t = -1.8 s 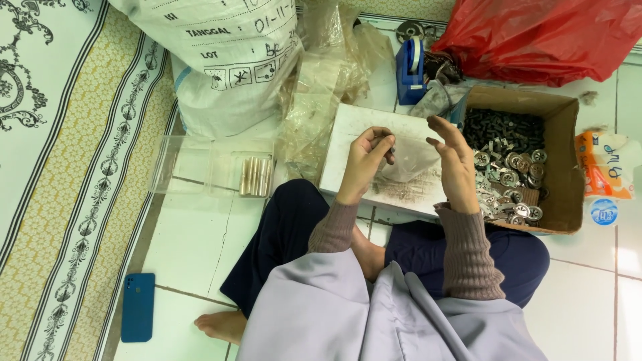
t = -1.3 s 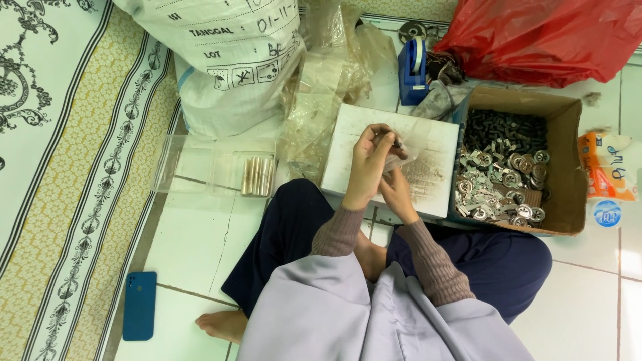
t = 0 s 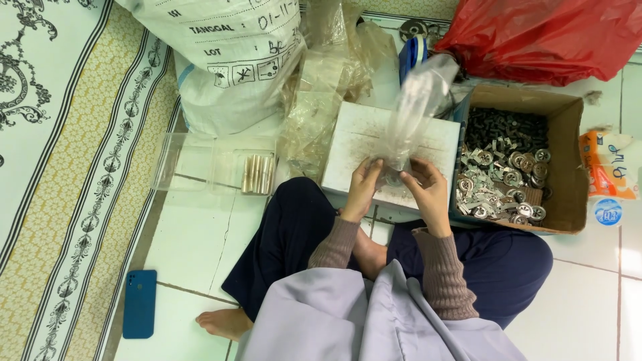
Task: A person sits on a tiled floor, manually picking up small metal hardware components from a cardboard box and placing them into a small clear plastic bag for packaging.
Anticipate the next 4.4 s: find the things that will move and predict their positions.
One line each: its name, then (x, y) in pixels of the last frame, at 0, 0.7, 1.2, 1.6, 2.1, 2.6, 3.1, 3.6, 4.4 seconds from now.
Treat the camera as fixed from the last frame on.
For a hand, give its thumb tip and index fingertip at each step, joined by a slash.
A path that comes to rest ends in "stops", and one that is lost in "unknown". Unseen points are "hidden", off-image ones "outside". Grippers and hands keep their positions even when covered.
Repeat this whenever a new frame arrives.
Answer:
small clear plastic bag: (413, 118) (422, 127) (403, 133) (373, 160) (378, 160) (426, 128) (401, 144) (410, 161) (410, 144)
round metal hardware pieces: (395, 172) (407, 180) (411, 172) (415, 188) (416, 188) (426, 190) (413, 186) (419, 190) (413, 195)
left hand: (381, 160)/(386, 153) (409, 179)/(403, 164) (402, 170)/(397, 160) (403, 189)/(401, 182) (393, 170)/(384, 152) (415, 190)/(407, 170) (406, 186)/(409, 174) (412, 189)/(423, 165) (406, 199)/(407, 184)
right hand: (401, 172)/(410, 158) (412, 180)/(412, 169) (422, 180)/(426, 172) (432, 188)/(428, 187) (441, 182)/(435, 174) (461, 182)/(454, 172) (426, 190)/(430, 165) (431, 194)/(413, 190) (438, 192)/(421, 187)

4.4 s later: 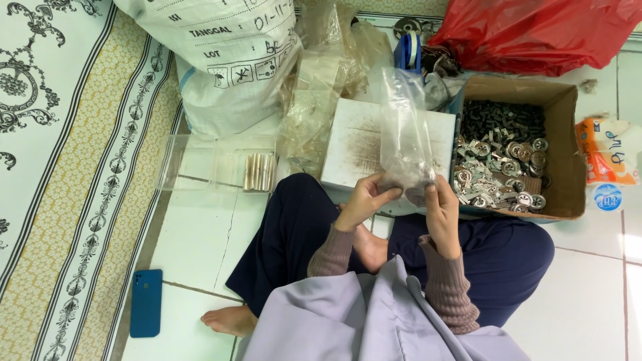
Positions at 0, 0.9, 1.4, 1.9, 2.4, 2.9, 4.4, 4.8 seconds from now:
small clear plastic bag: (404, 138) (382, 153) (367, 159) (389, 169) (399, 142) (393, 138) (416, 166) (415, 162)
round metal hardware pieces: (409, 188) (405, 187) (404, 186) (407, 188) (406, 187) (413, 180) (401, 189) (397, 195)
left hand: (403, 192)/(403, 178) (403, 191)/(400, 181) (401, 203)/(408, 185) (403, 193)/(410, 179) (406, 185)/(404, 164) (409, 174)/(408, 156) (394, 167)/(391, 176) (389, 158)/(391, 154)
right hand: (433, 184)/(417, 180) (424, 183)/(430, 175) (416, 192)/(424, 178) (429, 184)/(442, 167) (422, 191)/(431, 167) (423, 181)/(436, 166) (429, 184)/(419, 192) (431, 183)/(416, 188)

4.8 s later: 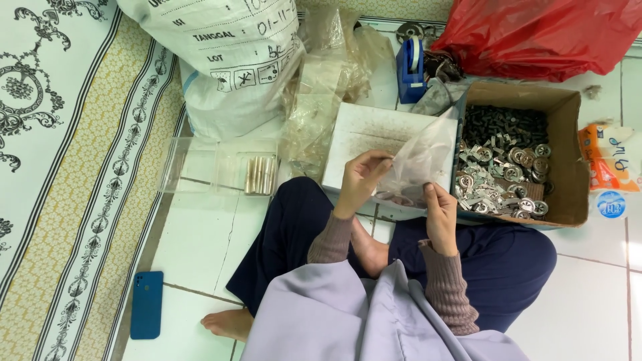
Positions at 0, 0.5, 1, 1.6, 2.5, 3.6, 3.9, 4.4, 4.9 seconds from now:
small clear plastic bag: (417, 165) (416, 174) (413, 174) (399, 175) (401, 172) (397, 155) (410, 154) (417, 144) (395, 155)
round metal hardware pieces: (399, 199) (403, 191) (399, 186) (387, 187) (393, 182) (396, 186) (387, 196) (392, 180) (386, 186)
left hand: (391, 162)/(393, 157) (402, 187)/(403, 162) (401, 172)/(387, 169) (376, 166)/(363, 163) (409, 153)/(411, 151) (383, 178)/(369, 100) (380, 163)/(381, 155) (389, 157)/(387, 153) (374, 156)/(377, 142)
right hand: (433, 187)/(418, 192) (434, 178)/(415, 183) (423, 171)/(420, 169) (425, 162)/(423, 159) (408, 160)/(401, 160) (414, 155)/(403, 158) (431, 159)/(422, 155) (443, 151)/(435, 145) (410, 150)/(404, 143)

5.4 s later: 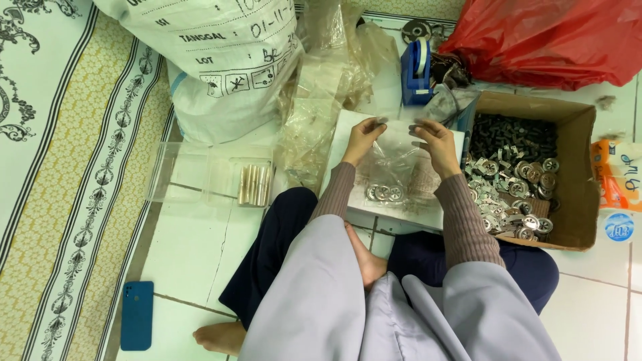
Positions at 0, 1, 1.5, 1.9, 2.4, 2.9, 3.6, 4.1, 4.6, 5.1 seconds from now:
small clear plastic bag: (395, 162) (399, 151) (400, 151) (400, 151) (403, 151) (398, 155) (399, 155) (396, 159) (400, 163) (402, 184)
round metal hardware pieces: (384, 194) (383, 183) (385, 175) (383, 170) (384, 171) (385, 172) (385, 171) (384, 170) (389, 178) (391, 198)
left hand: (389, 126)/(385, 118) (397, 114)/(396, 110) (397, 129)/(391, 104) (380, 120)/(387, 114) (398, 128)/(402, 114) (387, 127)/(398, 123) (391, 133)/(393, 118) (388, 143)/(393, 137) (387, 144)/(396, 137) (381, 171)/(390, 180)
right hand: (414, 128)/(416, 118) (425, 122)/(423, 118) (425, 134)/(424, 126) (445, 135)/(434, 134) (447, 137)/(443, 120) (433, 135)/(426, 134) (428, 139)/(431, 132) (427, 147)/(421, 139) (428, 146)/(428, 143) (446, 163)/(434, 169)

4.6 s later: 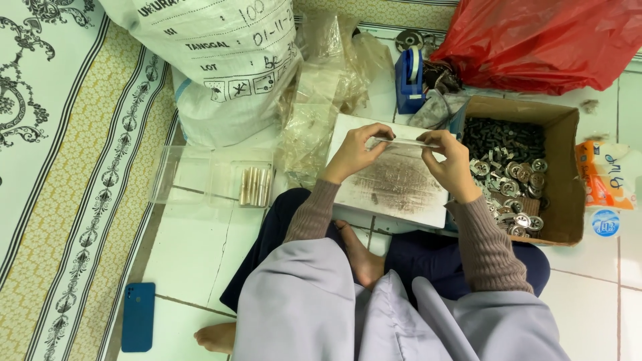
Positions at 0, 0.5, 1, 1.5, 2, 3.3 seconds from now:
small clear plastic bag: (399, 160) (402, 178) (410, 179) (407, 181) (397, 179) (391, 178)
round metal hardware pieces: (389, 174) (391, 191) (402, 192) (404, 191) (392, 200) (387, 196)
left hand: (386, 142)/(395, 136) (381, 165)/(391, 173) (404, 167)/(407, 145) (405, 183)/(407, 145) (387, 158)/(405, 167) (395, 166)/(408, 166)
right hand: (426, 145)/(425, 141) (443, 158)/(431, 163) (459, 162)/(440, 174) (418, 171)/(417, 162) (424, 148)/(421, 153) (418, 161)/(420, 156)

